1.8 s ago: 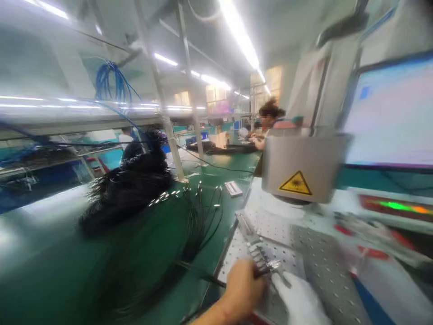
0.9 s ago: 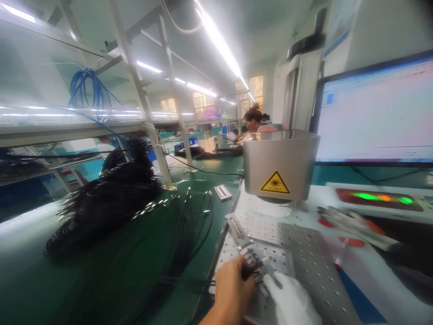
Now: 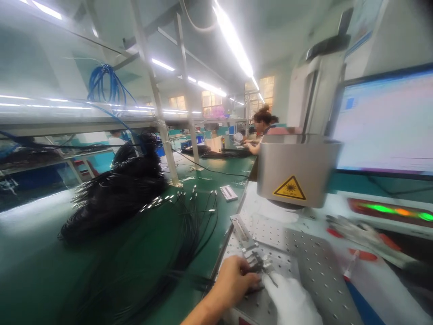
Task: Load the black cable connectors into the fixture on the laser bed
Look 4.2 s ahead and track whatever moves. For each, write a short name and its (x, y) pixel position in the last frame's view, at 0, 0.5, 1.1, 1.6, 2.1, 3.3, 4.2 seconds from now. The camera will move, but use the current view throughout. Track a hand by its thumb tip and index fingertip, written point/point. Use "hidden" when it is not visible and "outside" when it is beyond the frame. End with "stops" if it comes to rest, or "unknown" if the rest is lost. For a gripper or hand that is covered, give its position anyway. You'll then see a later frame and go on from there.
bunch of black cables with metal connectors: (253, 271) (252, 268) (254, 271) (251, 272) (253, 269) (247, 277) (249, 272)
left hand: (256, 279)/(250, 280) (250, 277)/(249, 274) (250, 276)/(252, 275) (251, 269)/(250, 274) (248, 270)/(249, 269) (247, 266)/(248, 265) (237, 264)/(242, 266)
right hand: (276, 292)/(261, 274) (282, 299)/(261, 273) (279, 293)/(259, 273) (280, 288)/(259, 271) (281, 295)/(258, 270) (276, 275)/(254, 265) (278, 282)/(255, 265)

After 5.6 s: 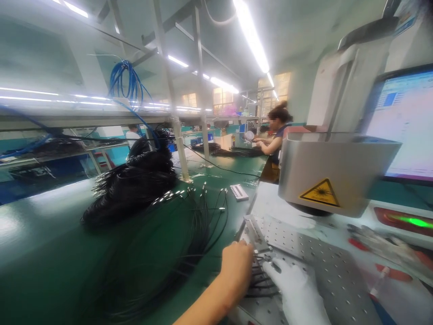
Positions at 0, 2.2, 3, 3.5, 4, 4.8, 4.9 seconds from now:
bunch of black cables with metal connectors: (257, 276) (261, 280) (271, 285) (274, 286) (259, 285) stops
slotted metal fixture cover plate: (253, 229) (253, 229) (253, 229) (253, 229) (253, 201) (268, 233) (271, 239)
left hand: (247, 256)/(250, 259) (255, 245)/(253, 251) (259, 281)/(261, 277) (262, 279)/(265, 273) (261, 227)/(257, 223) (274, 229)/(279, 231) (280, 237)/(285, 240)

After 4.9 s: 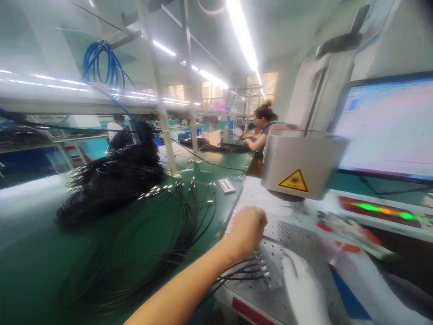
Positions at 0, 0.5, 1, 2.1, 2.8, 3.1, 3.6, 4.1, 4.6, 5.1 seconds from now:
bunch of black cables with metal connectors: (245, 270) (249, 264) (253, 266) (253, 267) (243, 264) (234, 263) (227, 254) (233, 254) (255, 267) (249, 263)
slotted metal fixture cover plate: (254, 226) (265, 251) (264, 250) (264, 251) (262, 260) (262, 260) (262, 260) (262, 249) (271, 256) (264, 260)
left hand: (262, 224)/(266, 226) (241, 244)/(240, 248) (241, 258)/(242, 257) (243, 264)/(245, 259) (231, 256)/(231, 264) (220, 285)/(223, 260) (258, 285)/(256, 278) (258, 269)/(263, 269) (261, 237)/(264, 241) (251, 281)/(248, 261)
right hand: (289, 258)/(283, 251) (263, 246)/(258, 236) (261, 243)/(253, 240) (260, 242)/(257, 247) (281, 267)/(274, 262) (265, 281)/(259, 279) (281, 281)/(271, 263) (294, 282)/(279, 269) (292, 289)/(274, 271) (285, 279)/(283, 269)

